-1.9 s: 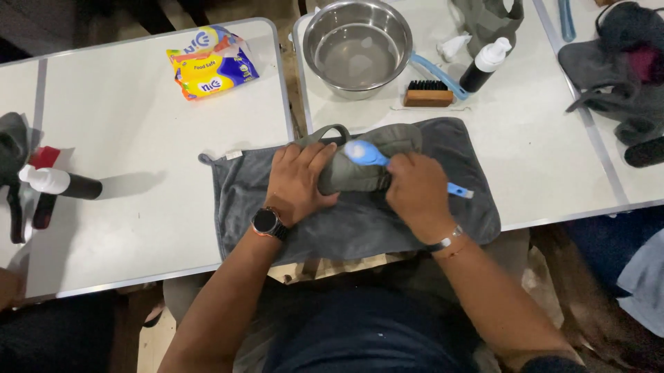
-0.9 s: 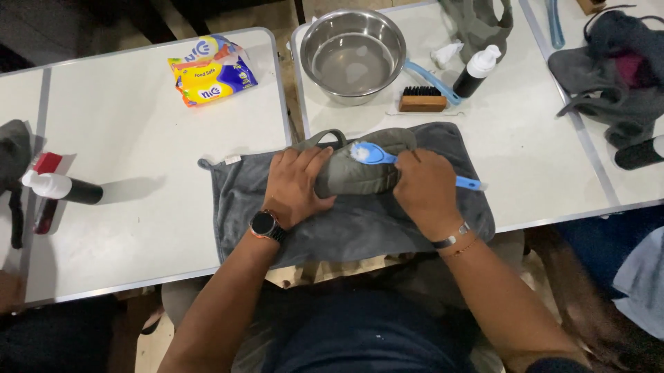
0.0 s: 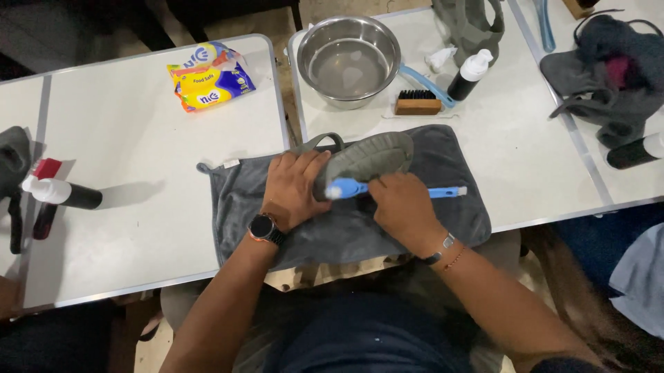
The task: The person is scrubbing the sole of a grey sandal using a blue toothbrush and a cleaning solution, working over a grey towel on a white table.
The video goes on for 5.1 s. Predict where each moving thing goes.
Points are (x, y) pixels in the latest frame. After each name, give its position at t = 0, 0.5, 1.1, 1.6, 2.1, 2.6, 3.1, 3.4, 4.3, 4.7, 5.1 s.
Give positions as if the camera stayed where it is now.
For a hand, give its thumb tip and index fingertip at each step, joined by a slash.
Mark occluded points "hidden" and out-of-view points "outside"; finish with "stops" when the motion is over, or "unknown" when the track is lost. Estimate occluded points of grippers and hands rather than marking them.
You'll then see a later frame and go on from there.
blue scrubbing toothbrush: (394, 190) (404, 187) (428, 166) (426, 169) (422, 178) (432, 182) (448, 161) (446, 172) (450, 160) (437, 167) (416, 180)
right hand: (383, 194)/(375, 193) (393, 189)/(392, 194) (415, 162)/(417, 164) (412, 167)/(415, 170) (411, 181)/(411, 185) (421, 183)/(417, 185) (436, 158)/(436, 157) (430, 173)/(432, 174) (443, 155)/(439, 157) (427, 164)/(424, 166) (398, 177)/(402, 182)

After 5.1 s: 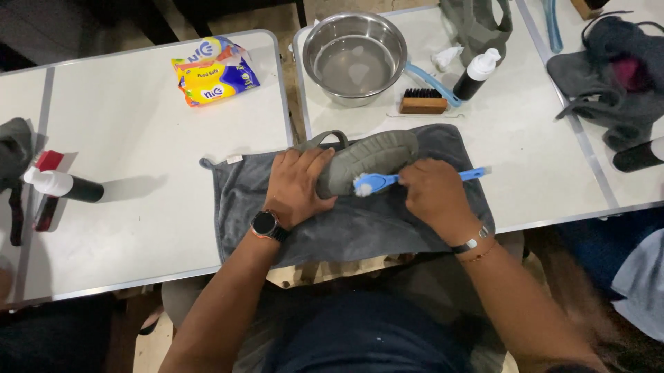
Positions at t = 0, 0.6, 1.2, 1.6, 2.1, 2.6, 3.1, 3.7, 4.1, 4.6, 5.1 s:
grey-green sandal: (355, 163) (352, 170) (339, 174) (340, 180) (342, 187) (349, 164) (356, 163) stops
blue scrubbing toothbrush: (420, 178) (395, 171) (402, 167) (407, 168) (411, 161) (466, 142) (421, 178) (372, 203) (351, 220) (389, 186) (416, 178)
left hand: (332, 200)/(332, 150) (332, 200)/(333, 152) (306, 196)/(283, 158) (304, 201)/(289, 183) (309, 211)/(317, 195) (299, 192)/(307, 180) (302, 182)/(318, 171) (300, 186)/(319, 176) (294, 189)/(314, 179) (293, 186)/(317, 177) (296, 188)/(318, 185)
right hand: (403, 175)/(406, 180) (378, 187)/(377, 157) (379, 175)/(376, 137) (385, 174)/(382, 143) (404, 162)/(410, 149) (458, 158)/(468, 144) (425, 185)/(417, 173) (380, 211)/(367, 201) (365, 214)/(353, 200) (392, 194)/(383, 180) (418, 183)/(412, 171)

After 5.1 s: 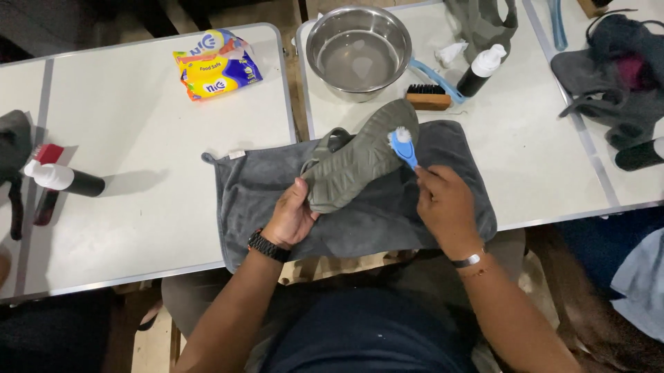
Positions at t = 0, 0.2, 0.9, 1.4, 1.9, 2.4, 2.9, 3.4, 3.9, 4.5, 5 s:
blue scrubbing toothbrush: (420, 174) (374, 213) (375, 218) (383, 209) (417, 188) (419, 180) (395, 188) (383, 190) (426, 165) (426, 164) (381, 188)
left hand: (300, 183)/(321, 181) (295, 183)/(318, 176) (299, 184)/(317, 174) (299, 175)/(323, 164) (301, 180)/(322, 169) (303, 182)/(322, 169) (305, 183)/(324, 168) (331, 204)/(327, 164) (327, 200)/(322, 167) (318, 189)/(321, 163) (319, 188)/(324, 160)
right hand: (423, 179)/(416, 167) (372, 224)/(362, 207) (374, 227)/(359, 215) (385, 219)/(374, 205) (419, 194)/(409, 181) (411, 189)/(415, 177) (387, 188)/(386, 187) (371, 195)/(370, 192) (427, 168)/(439, 164) (428, 162)/(440, 167) (377, 189)/(395, 193)

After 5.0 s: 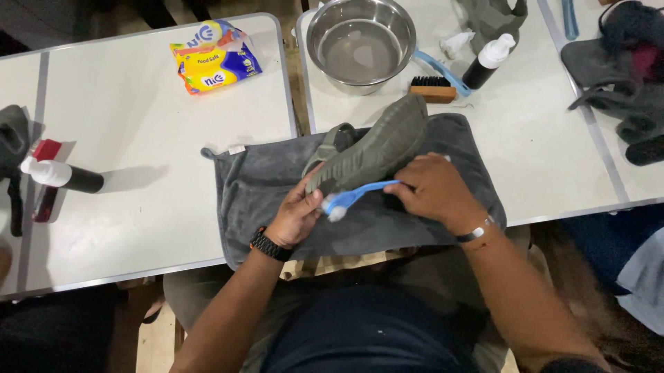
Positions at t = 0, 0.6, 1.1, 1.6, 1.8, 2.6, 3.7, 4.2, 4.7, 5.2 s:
grey-green sandal: (366, 151) (367, 150) (367, 151) (365, 152) (367, 151) (363, 153) (364, 152) (370, 160) (395, 172) (410, 151)
blue scrubbing toothbrush: (386, 184) (389, 178) (376, 193) (417, 165) (379, 188) (432, 165) (402, 199) (434, 178) (433, 144) (441, 145)
left hand: (323, 185)/(327, 156) (318, 208)/(319, 170) (325, 210)/(325, 163) (330, 207)/(328, 164) (326, 206)/(324, 164) (326, 200)/(323, 157) (323, 201)/(321, 165) (333, 205)/(330, 167) (370, 237)/(377, 217) (399, 237)/(416, 231)
right hand: (382, 186)/(400, 190) (387, 180)/(405, 183) (373, 194)/(395, 203) (412, 168)/(431, 173) (378, 191)/(400, 197) (430, 170)/(449, 173) (395, 199)/(413, 203) (436, 179)/(440, 192) (412, 186)/(430, 190) (406, 218)/(433, 185)

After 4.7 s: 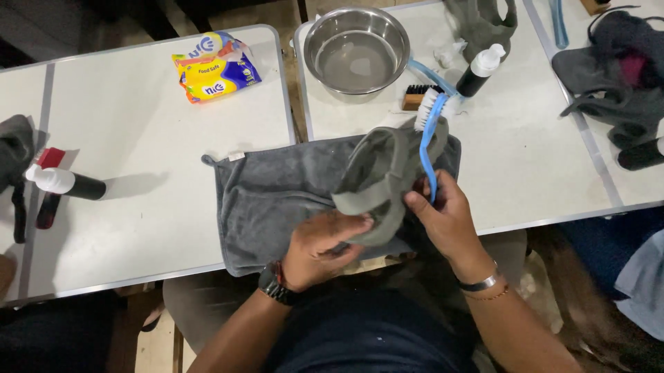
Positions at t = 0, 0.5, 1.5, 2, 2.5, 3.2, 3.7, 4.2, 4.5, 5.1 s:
grey-green sandal: (389, 178) (403, 157) (312, 194) (283, 185) (280, 185) (280, 189) (278, 189) (284, 187) stops
blue scrubbing toothbrush: (426, 150) (433, 152) (390, 159) (437, 156) (455, 125) (419, 194) (446, 193) (462, 204) (445, 193) (426, 349)
grey towel: (340, 202) (340, 202) (340, 202) (334, 203) (351, 193) stops
left hand: (365, 242)/(372, 222) (392, 241)/(408, 235) (320, 226)/(336, 182) (296, 204)/(305, 177) (299, 206)/(313, 193) (303, 223)/(306, 187) (302, 224)/(308, 187) (300, 224)/(307, 186) (300, 223)/(309, 185) (300, 223)/(313, 183)
right hand: (406, 192)/(425, 195) (401, 223)/(427, 191) (380, 206)/(399, 191) (447, 171)/(451, 171) (440, 145)/(467, 146) (428, 208)/(423, 194) (473, 220)/(441, 187) (452, 170)/(443, 154) (524, 155)/(485, 176) (414, 355)/(408, 362)

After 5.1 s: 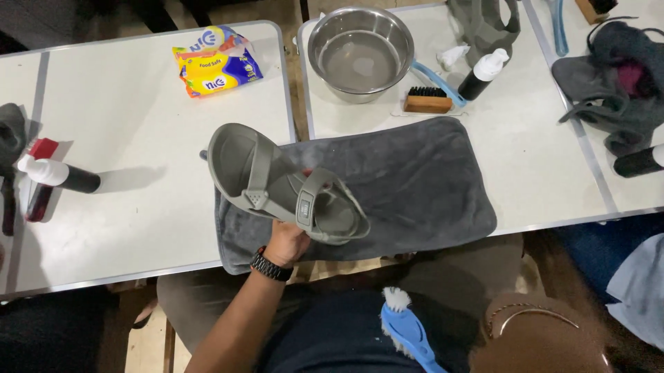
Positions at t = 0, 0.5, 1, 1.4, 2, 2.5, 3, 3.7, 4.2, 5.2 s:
grey-green sandal: (286, 185) (287, 186) (284, 184) (299, 187) (320, 196) (304, 192) (270, 176) (270, 166) (290, 172) (283, 172)
blue scrubbing toothbrush: (420, 350) (414, 345) (485, 254) (432, 241) (397, 215) (413, 225) (460, 183) (447, 222) (367, 235) (357, 232)
left hand: (301, 223)/(314, 182) (301, 225)/(317, 183) (307, 209)/(323, 169) (317, 216)/(333, 174) (348, 226)/(352, 183) (336, 223)/(334, 178) (275, 203)/(303, 167) (278, 188)/(309, 161) (306, 192)/(316, 191) (290, 184)/(313, 174)
right hand: (409, 356)/(402, 363) (378, 342)/(378, 334) (537, 271)/(606, 272) (510, 273)/(462, 254) (432, 173)/(426, 181) (433, 209)/(437, 204) (538, 190)/(537, 201) (495, 216)/(516, 229) (401, 256)/(399, 235) (384, 251)/(368, 231)

